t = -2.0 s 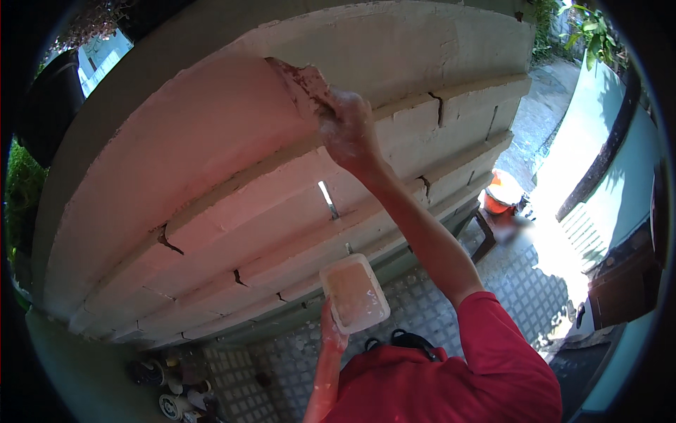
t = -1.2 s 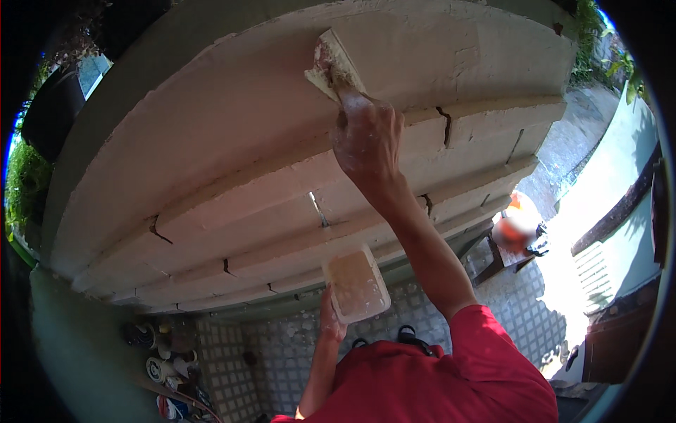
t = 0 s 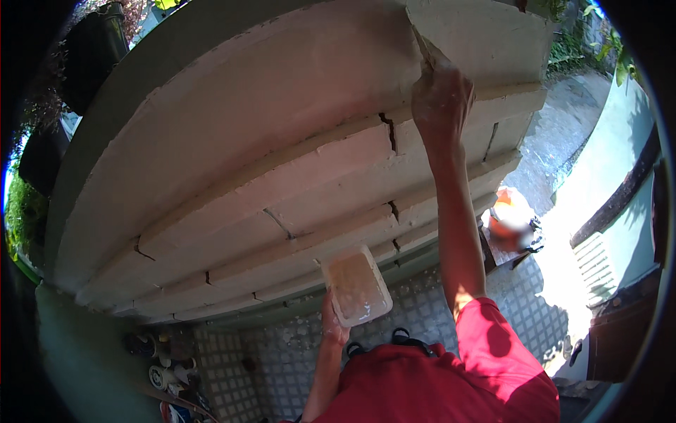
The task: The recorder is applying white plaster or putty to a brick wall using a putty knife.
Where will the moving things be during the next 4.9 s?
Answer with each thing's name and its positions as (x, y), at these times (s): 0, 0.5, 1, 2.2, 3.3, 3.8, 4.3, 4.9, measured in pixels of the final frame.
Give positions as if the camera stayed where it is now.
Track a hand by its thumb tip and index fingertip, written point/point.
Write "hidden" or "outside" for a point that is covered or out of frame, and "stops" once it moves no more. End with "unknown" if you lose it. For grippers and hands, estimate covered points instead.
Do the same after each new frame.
plaster-coated red putty knife: (425, 51) (349, 47) (338, 89) (364, 264) (381, 261) (385, 252) (393, 150) (330, 40)
rectangular plastic plaster tub: (356, 286) (351, 287) (353, 283) (364, 283) (369, 277) (367, 269) (368, 246) (353, 262)
left hand: (328, 290)/(340, 280) (323, 293)/(336, 283) (321, 290)/(338, 280) (340, 285)/(350, 271) (341, 276)/(357, 267) (337, 269)/(355, 260) (333, 252)/(352, 239) (321, 269)/(338, 258)
right hand: (410, 81)/(406, 58) (370, 91)/(350, 60) (370, 99)/(339, 81) (370, 272)/(371, 262) (386, 264)/(383, 253) (394, 253)/(392, 240) (410, 153)/(407, 133) (327, 79)/(332, 76)

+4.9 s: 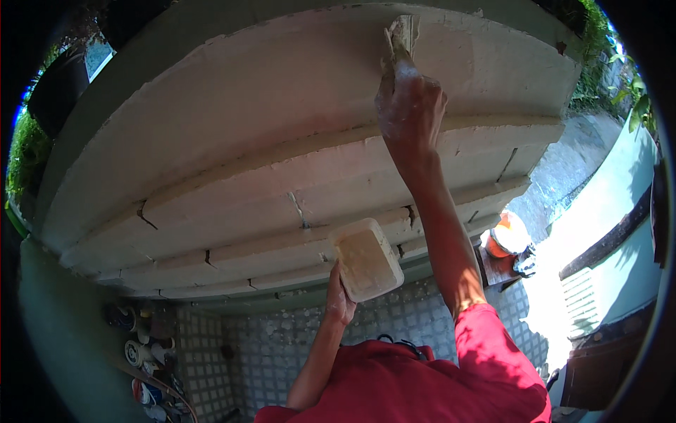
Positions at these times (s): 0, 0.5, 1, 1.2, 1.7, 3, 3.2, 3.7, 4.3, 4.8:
plaster-coated red putty knife: (400, 42) (386, 47) (309, 66) (382, 44) (418, 91) (335, 121) (341, 144) (346, 144) (309, 58) (282, 79)
rectangular plastic plaster tub: (367, 260) (360, 265) (353, 270) (348, 273) (351, 278) (340, 283) (340, 283) (334, 285) (336, 283) (338, 281)
right hand: (390, 77)/(394, 75) (390, 93)/(386, 82) (329, 106)/(321, 82) (405, 92)/(393, 57) (424, 119)/(419, 90) (357, 138)/(332, 122) (364, 156)/(341, 140) (372, 149)/(350, 132) (332, 94)/(331, 76) (298, 114)/(291, 104)

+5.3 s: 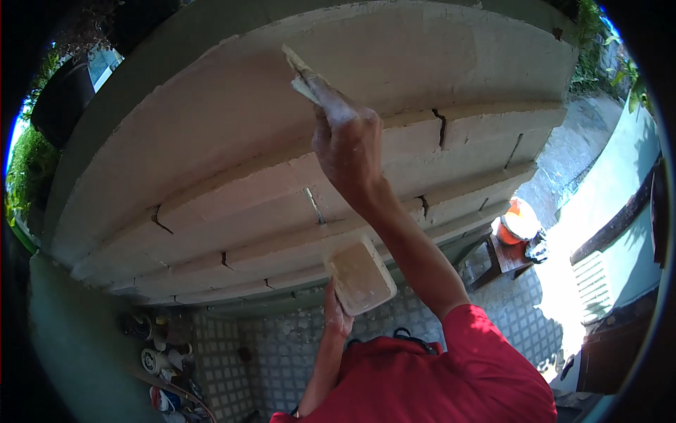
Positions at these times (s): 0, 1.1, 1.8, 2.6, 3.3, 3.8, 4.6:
plaster-coated red putty knife: (303, 76) (326, 63) (424, 41) (376, 49) (390, 37) (308, 69) (332, 56)
rectangular plastic plaster tub: (360, 275) (358, 274) (372, 270) (373, 267) (371, 265) (345, 274) (344, 275)
left hand: (329, 280)/(343, 270) (329, 278)/(341, 268) (345, 273)/(354, 264) (347, 270)/(357, 260) (343, 271)/(356, 262) (317, 281)/(329, 271) (315, 281)/(327, 271)
right hand: (329, 109)/(324, 78) (346, 90)/(343, 77) (442, 59)/(422, 41) (397, 83)/(392, 48) (399, 75)/(395, 62) (332, 100)/(321, 83) (357, 74)/(328, 62)

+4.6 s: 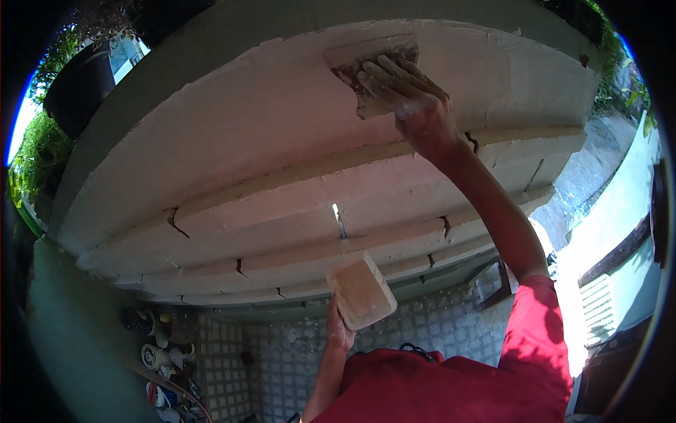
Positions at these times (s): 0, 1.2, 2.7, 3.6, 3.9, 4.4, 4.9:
plaster-coated red putty knife: (372, 72) (323, 78) (440, 71) (433, 63) (260, 103) (296, 88) (314, 86)
rectangular plastic plaster tub: (361, 291) (352, 294) (351, 302) (332, 306) stops
left hand: (332, 296)/(344, 285) (320, 299)/(333, 289) (323, 305)/(336, 294) (303, 308)/(317, 296) stops
right hand: (395, 93)/(368, 77) (339, 103)/(312, 91) (451, 98)/(446, 78) (412, 85)/(412, 74) (284, 135)/(274, 118) (307, 127)/(298, 105) (326, 111)/(323, 93)

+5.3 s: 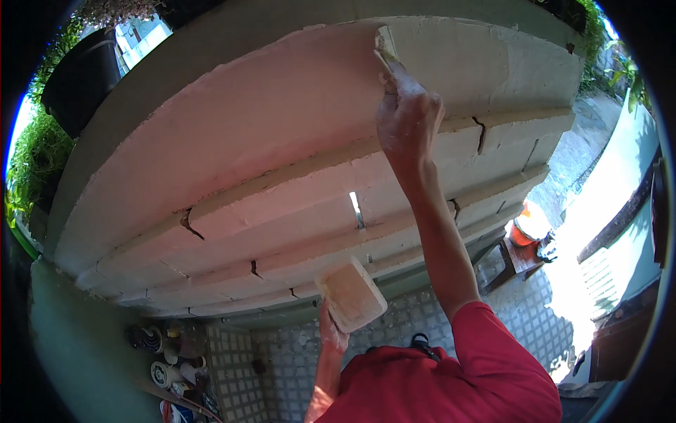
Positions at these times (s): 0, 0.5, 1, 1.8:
plaster-coated red putty knife: (387, 53) (366, 64) (355, 57) (323, 106)
right hand: (400, 83)/(397, 61) (380, 98)/(370, 70) (353, 94)/(347, 74) (340, 135)/(324, 101)

